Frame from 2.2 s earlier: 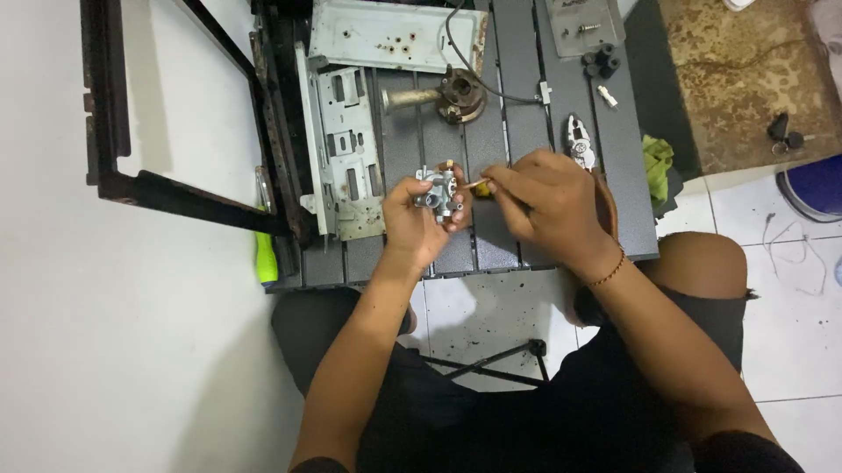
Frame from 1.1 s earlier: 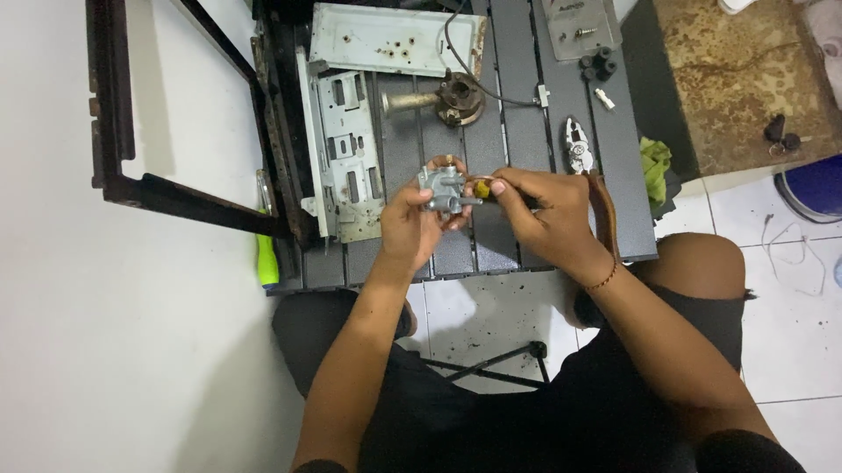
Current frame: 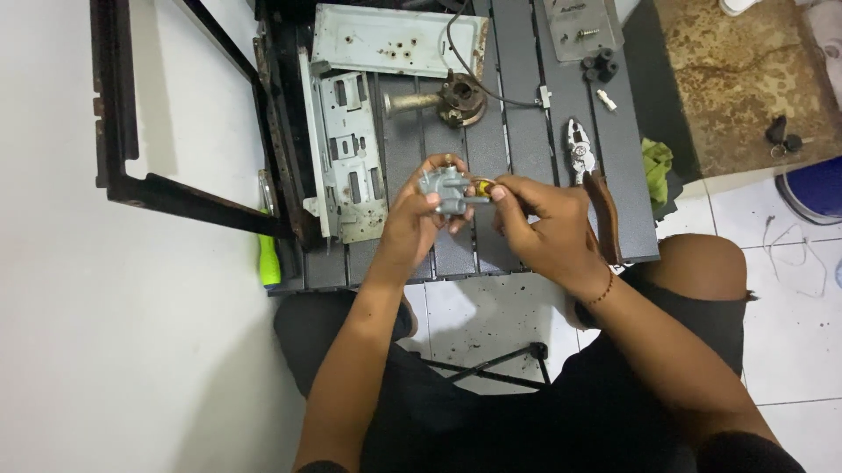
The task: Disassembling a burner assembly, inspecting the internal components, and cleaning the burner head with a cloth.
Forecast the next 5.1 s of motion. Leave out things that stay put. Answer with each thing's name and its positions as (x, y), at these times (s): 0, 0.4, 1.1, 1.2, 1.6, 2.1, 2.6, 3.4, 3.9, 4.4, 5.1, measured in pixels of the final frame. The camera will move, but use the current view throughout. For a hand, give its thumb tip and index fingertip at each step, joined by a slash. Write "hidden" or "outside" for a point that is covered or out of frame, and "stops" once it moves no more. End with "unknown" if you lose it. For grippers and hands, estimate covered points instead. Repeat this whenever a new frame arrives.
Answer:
silver gas valve with copper tube: (447, 192) (466, 191) (472, 195) (473, 194) (472, 193) (452, 182) (498, 187) (480, 173) (491, 181) (484, 189) (486, 189)
left hand: (437, 198)/(462, 165) (478, 217)/(472, 164) (484, 218)/(474, 166) (487, 219)/(477, 165) (482, 218)/(476, 164) (479, 193)/(457, 160) (486, 200)/(478, 180) (490, 201)/(451, 160) (510, 220)/(465, 160) (495, 216)/(463, 166) (495, 218)/(467, 148)
right hand: (495, 182)/(484, 191) (507, 183)/(495, 165) (510, 184)/(496, 162) (508, 187)/(492, 172) (501, 185)/(485, 172) (475, 212)/(479, 142) (503, 180)/(480, 145) (487, 188)/(485, 146) (491, 210)/(498, 136) (485, 216)/(488, 155) (492, 217)/(479, 151)

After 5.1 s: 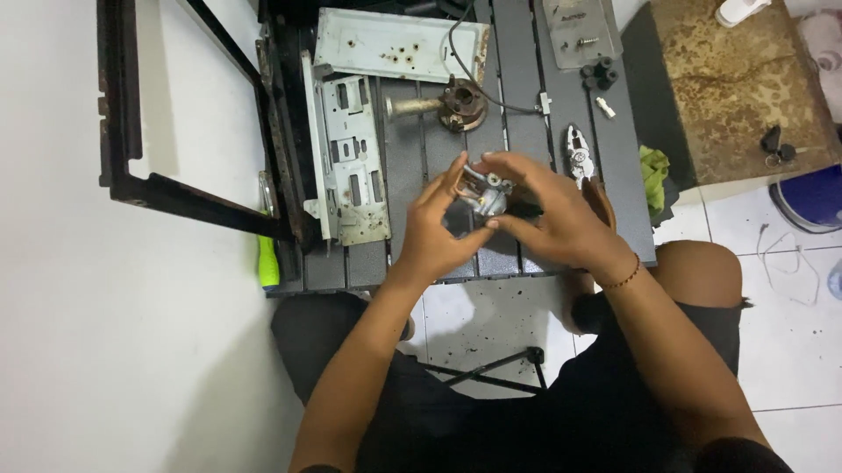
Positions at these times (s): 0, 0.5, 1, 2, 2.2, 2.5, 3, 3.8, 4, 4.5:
silver gas valve with copper tube: (487, 193) (495, 174) (507, 169) (512, 165) (507, 170) (515, 162) (495, 191) (518, 147) (518, 145) (489, 196)
left hand: (495, 222)/(468, 153) (500, 232)/(469, 148) (480, 197)/(478, 177) (492, 206)/(493, 203) (481, 200)/(484, 194) (490, 211)/(491, 196) (450, 175)/(456, 168) (484, 191)/(485, 183) (498, 204)/(495, 196) (457, 179)/(455, 168)
right hand: (492, 221)/(480, 155) (494, 194)/(492, 146) (503, 194)/(510, 140) (507, 182)/(511, 144) (502, 181)/(504, 150) (501, 185)/(513, 142) (481, 232)/(492, 148) (532, 148)/(526, 131) (532, 148)/(524, 130) (500, 217)/(482, 171)

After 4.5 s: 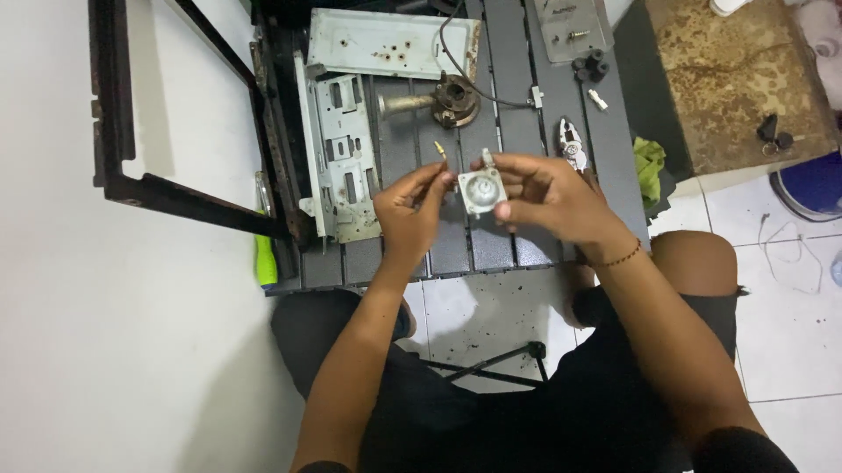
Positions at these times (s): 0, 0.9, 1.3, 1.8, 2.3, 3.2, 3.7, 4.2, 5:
silver gas valve with copper tube: (482, 191) (499, 179) (503, 153) (482, 173) (478, 177) (479, 160) (486, 166) (482, 173) (467, 180)
left hand: (450, 175)/(448, 163) (456, 181)/(456, 174) (475, 197)/(469, 171) (496, 218)/(458, 142) (492, 215)/(461, 156) (465, 189)/(466, 188) (467, 185)/(473, 185) (452, 208)/(459, 164) (473, 193)/(461, 172)
right hand: (491, 210)/(474, 166) (509, 199)/(484, 164) (519, 156)/(498, 142) (511, 160)/(492, 184) (506, 161)/(489, 182) (493, 169)/(478, 158) (481, 194)/(479, 145) (479, 206)/(491, 136) (477, 193)/(480, 152)

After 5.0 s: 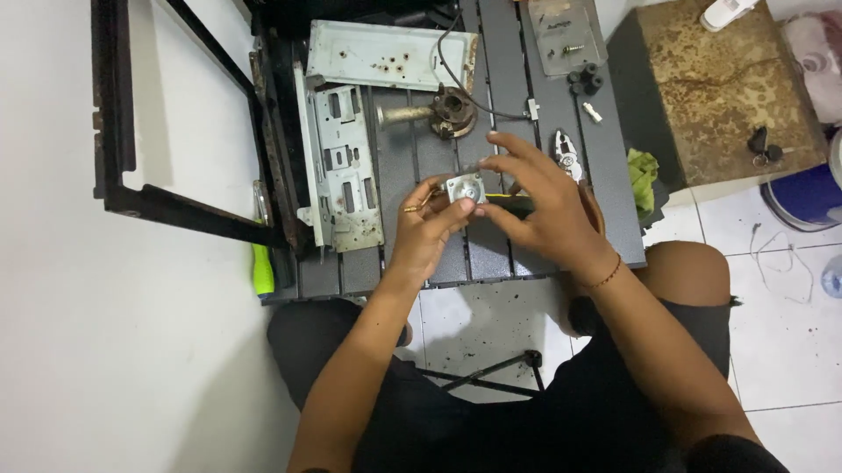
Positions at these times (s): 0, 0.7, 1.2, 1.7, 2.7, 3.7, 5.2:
silver gas valve with copper tube: (464, 191) (458, 188) (449, 191) (454, 205) (461, 217) (467, 241) (479, 218)
left hand: (470, 203)/(458, 182) (475, 208)/(450, 178) (472, 218)/(440, 182) (476, 227)/(442, 196) (480, 245)/(438, 208) (463, 240)/(469, 233) (485, 236)/(471, 203)
right hand: (475, 204)/(478, 163) (472, 201)/(474, 160) (478, 204)/(482, 185) (489, 211)/(476, 186) (503, 213)/(486, 197) (502, 223)/(495, 223) (502, 203)/(499, 170)

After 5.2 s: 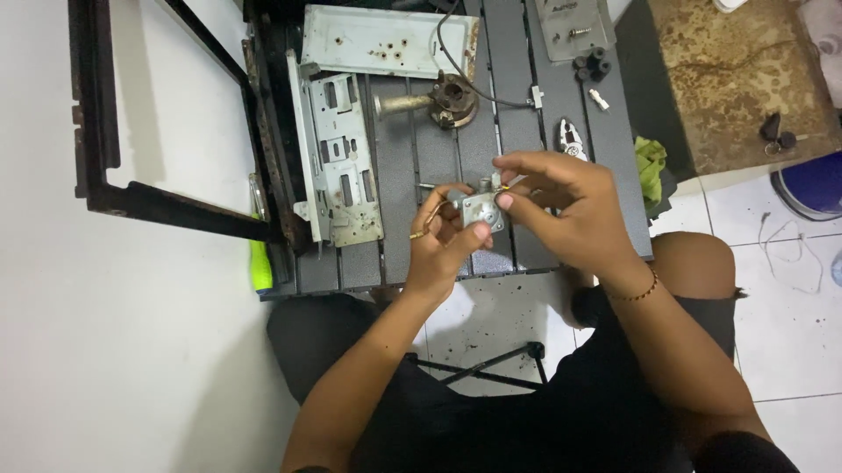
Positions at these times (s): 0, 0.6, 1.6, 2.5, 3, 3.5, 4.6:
left hand: (486, 230)/(472, 196) (486, 218)/(484, 189) stops
right hand: (504, 197)/(501, 162) (502, 190)/(498, 161) (493, 192)/(491, 168) (500, 189)/(500, 182) stops

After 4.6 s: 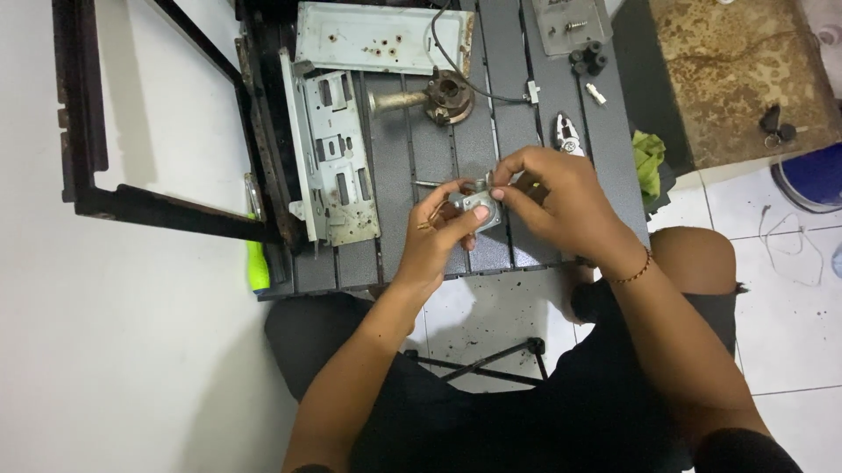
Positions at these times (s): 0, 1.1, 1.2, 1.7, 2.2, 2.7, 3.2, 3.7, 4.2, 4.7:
silver gas valve with copper tube: (478, 208) (463, 194) (465, 198) (467, 199) (461, 190) (462, 192) (451, 188) (457, 193) (461, 196) (455, 200)
left hand: (486, 212)/(474, 184) (466, 191)/(458, 175) (471, 196)/(461, 176) (475, 201)/(462, 178) (477, 205)/(451, 167) (483, 209)/(449, 166) (472, 204)/(440, 163) (480, 210)/(441, 164) (488, 217)/(443, 163) (489, 219)/(426, 172)
right hand: (498, 187)/(499, 178) (512, 193)/(498, 206) (513, 178)/(490, 169) (520, 188)/(492, 206) (508, 177)/(487, 178) (514, 177)/(492, 172) (511, 186)/(488, 195) (515, 179)/(486, 182) (512, 184)/(498, 177) (498, 202)/(477, 176)

